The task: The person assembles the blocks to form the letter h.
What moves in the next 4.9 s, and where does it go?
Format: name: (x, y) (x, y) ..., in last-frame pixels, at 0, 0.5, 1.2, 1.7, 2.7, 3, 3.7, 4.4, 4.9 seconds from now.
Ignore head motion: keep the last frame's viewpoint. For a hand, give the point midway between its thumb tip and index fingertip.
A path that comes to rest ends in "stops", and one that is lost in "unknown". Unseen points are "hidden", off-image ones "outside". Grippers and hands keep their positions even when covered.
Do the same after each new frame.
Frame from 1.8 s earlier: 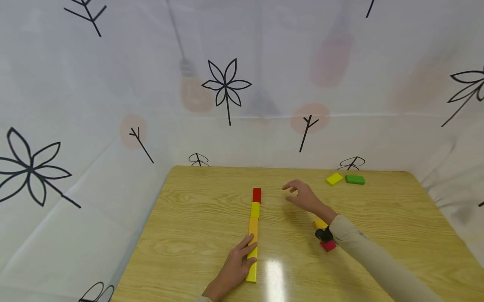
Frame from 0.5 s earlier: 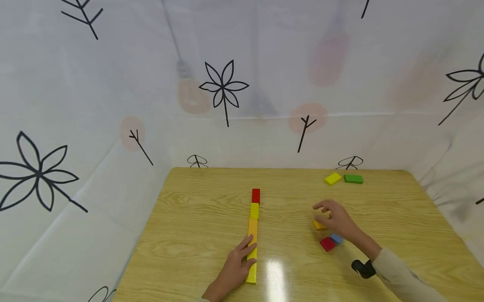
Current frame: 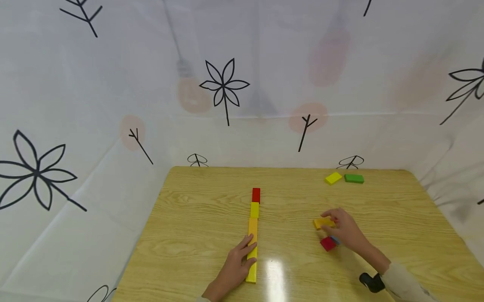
orange rectangular block: (323, 222) (323, 222) (323, 222) (322, 221) (312, 236) (308, 245) (300, 261) (298, 269) (299, 272)
right hand: (329, 223) (331, 228) (329, 225) (328, 227) (319, 243) (314, 252) (306, 267) (304, 275) (306, 278)

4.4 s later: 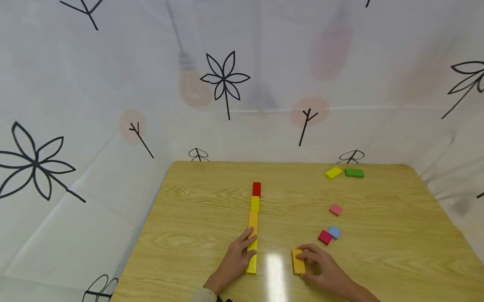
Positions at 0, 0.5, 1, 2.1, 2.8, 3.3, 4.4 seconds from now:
right hand: (304, 268) (306, 271) (306, 271) (320, 238) (333, 210) (336, 196) (342, 177)

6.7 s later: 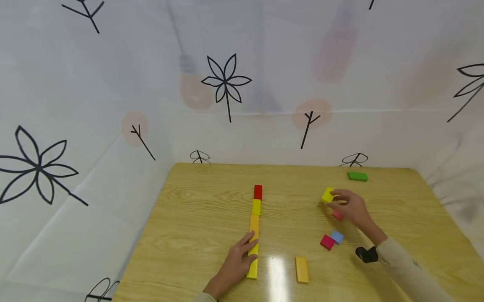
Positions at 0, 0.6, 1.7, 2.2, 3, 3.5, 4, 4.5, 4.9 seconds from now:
yellow rectangular block: (328, 195) (321, 204) (306, 229) (302, 237) (300, 245) stops
right hand: (337, 199) (330, 209) (314, 234) (310, 243) (308, 250) (306, 253) (305, 255) (305, 255) (314, 241)

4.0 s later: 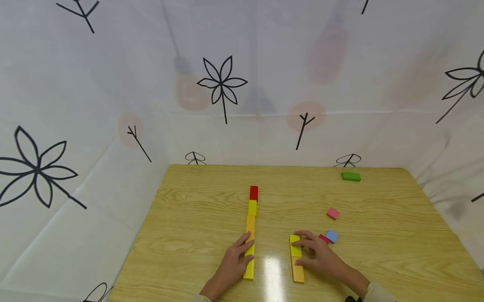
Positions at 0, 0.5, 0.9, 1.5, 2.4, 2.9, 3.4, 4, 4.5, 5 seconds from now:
right hand: (301, 255) (301, 254) (309, 241) (326, 219) (343, 198) (349, 192) (353, 187) (357, 177) (358, 175) (356, 180)

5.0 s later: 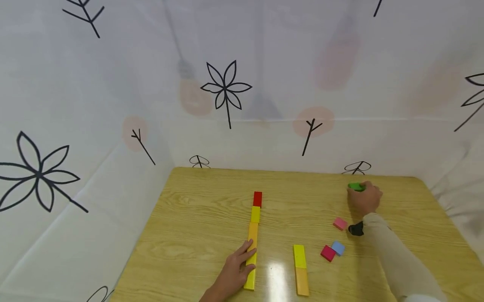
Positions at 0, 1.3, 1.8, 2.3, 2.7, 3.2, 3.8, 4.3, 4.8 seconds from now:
green rectangular block: (356, 187) (345, 199) (330, 208) (317, 217) (311, 221) (307, 224) (296, 221) (283, 222) (272, 225)
right hand: (364, 187) (353, 201) (337, 212) (324, 221) (318, 227) (314, 229) (302, 226) (287, 226) (274, 228)

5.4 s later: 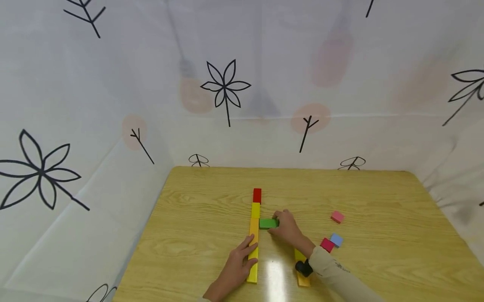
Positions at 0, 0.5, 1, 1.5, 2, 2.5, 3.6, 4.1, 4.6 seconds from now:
crimson square block: (327, 245) (327, 245) (327, 245) (327, 245) (327, 245) (327, 244) (323, 241) (314, 229) (305, 225)
right hand: (277, 227) (277, 228) (292, 221) (312, 223) (324, 236) (334, 248) (329, 245) (321, 233) (311, 229)

